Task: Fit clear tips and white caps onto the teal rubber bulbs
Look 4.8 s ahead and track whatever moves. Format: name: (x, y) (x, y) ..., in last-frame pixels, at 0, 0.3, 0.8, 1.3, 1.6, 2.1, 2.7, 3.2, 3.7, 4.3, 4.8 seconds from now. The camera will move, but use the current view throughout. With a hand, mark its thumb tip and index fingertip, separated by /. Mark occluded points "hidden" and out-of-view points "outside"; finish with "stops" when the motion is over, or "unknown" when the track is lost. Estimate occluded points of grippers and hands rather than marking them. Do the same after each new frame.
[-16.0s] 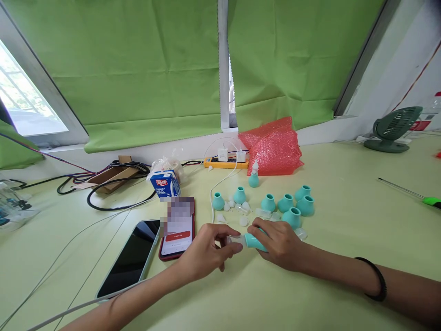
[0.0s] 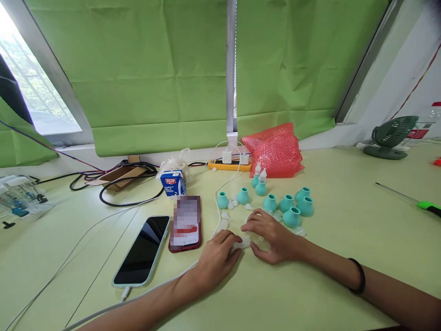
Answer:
left hand: (238, 250)/(243, 244) (237, 251)/(243, 241) (240, 252)/(245, 242) (239, 250)/(244, 236) (238, 250)/(245, 241) (239, 251)/(245, 239) (241, 250)/(246, 243) (238, 250)/(241, 233) (238, 249)/(243, 233) (237, 246)/(239, 236) (235, 247)/(242, 246)
right hand: (252, 243)/(243, 234) (268, 240)/(263, 241) (257, 241)/(255, 240) (250, 245)/(243, 240) (248, 245)/(243, 239) (248, 243)/(247, 245) (249, 245)/(245, 246) (250, 245)/(246, 247) (248, 245)/(256, 252) (245, 249)/(240, 238) (243, 251)/(238, 242)

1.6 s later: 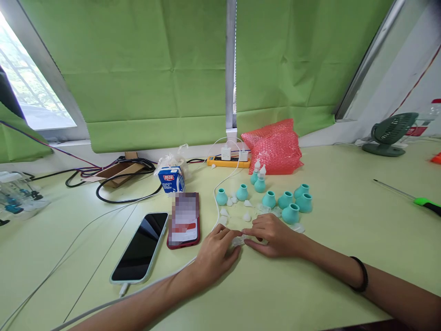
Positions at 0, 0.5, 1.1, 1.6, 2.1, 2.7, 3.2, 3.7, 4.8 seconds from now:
clear plastic tip: (239, 240) (238, 240) (239, 241) (238, 240) (238, 240) (242, 236) (244, 237) (243, 236) (250, 219)
left hand: (237, 247)/(243, 237) (238, 247)/(243, 235) (239, 246)/(244, 239) (237, 246)/(240, 229) (236, 245)/(242, 230) (236, 243)/(238, 232) (234, 243)/(241, 243) (235, 245)/(242, 244) (236, 221)/(235, 203)
right hand: (247, 242)/(242, 235) (247, 240)/(246, 241) (248, 241)/(244, 243) (249, 241)/(244, 243) (246, 242)/(254, 249) (244, 246)/(239, 235) (241, 248)/(236, 239) (243, 248)/(236, 235) (249, 225)/(245, 218)

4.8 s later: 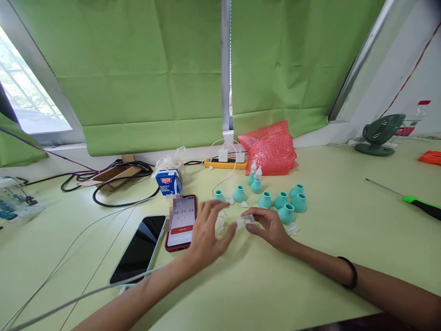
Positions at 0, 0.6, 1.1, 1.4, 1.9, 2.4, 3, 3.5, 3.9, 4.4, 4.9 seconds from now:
teal rubber bulb: (218, 197) (223, 198) (231, 247) (229, 249) (232, 252) (235, 255) (231, 257) (221, 247) stops
clear plastic tip: (246, 220) (253, 215) (248, 237) (245, 238) (242, 245) (244, 248) (243, 245) (234, 235) (235, 237) (231, 236) (229, 232)
white cap: hidden hidden hidden hidden hidden hidden hidden (246, 229) (241, 232) (236, 231) (233, 227)
left hand: (232, 222)/(231, 204) (226, 202)/(225, 195) (244, 251)/(239, 245) (242, 250)/(240, 249) (241, 253)/(237, 253) (246, 255)/(240, 254) (241, 256)/(237, 251) (236, 242)/(233, 232) (237, 243)/(236, 237) (233, 242)/(234, 236) (231, 235)/(232, 237)
right hand: (245, 226)/(242, 220) (250, 222)/(250, 214) (251, 246)/(244, 238) (244, 242)/(243, 244) (239, 246)/(252, 253) (237, 248)/(252, 259) (223, 220)/(219, 215) (253, 233)/(243, 229) (246, 236)/(241, 237) (241, 232)/(233, 233) (238, 228)/(227, 227)

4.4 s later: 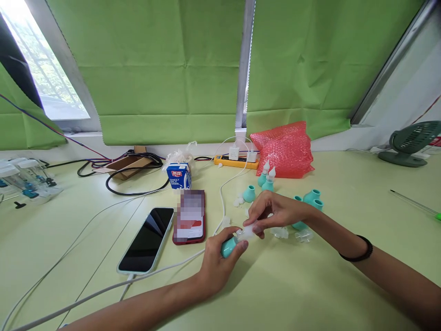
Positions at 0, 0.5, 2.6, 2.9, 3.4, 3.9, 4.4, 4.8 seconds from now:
teal rubber bulb: (229, 246) (228, 247) hidden (290, 186) stops
clear plastic tip: (241, 235) (239, 232) hidden (295, 177) stops
white cap: (249, 231) (246, 227) hidden (297, 171) stops
clear plastic tip: (226, 222) (226, 222) (226, 222) (226, 222) (230, 219) (244, 228) stops
left hand: (245, 242)/(244, 236) (243, 235)/(243, 236) (250, 265)/(260, 262) (254, 274)/(265, 259) (254, 277)/(261, 264) (247, 268)/(257, 255) (248, 264)/(256, 260) (243, 246)/(243, 236)
right hand: (256, 233)/(246, 233) (253, 228)/(240, 226) unknown

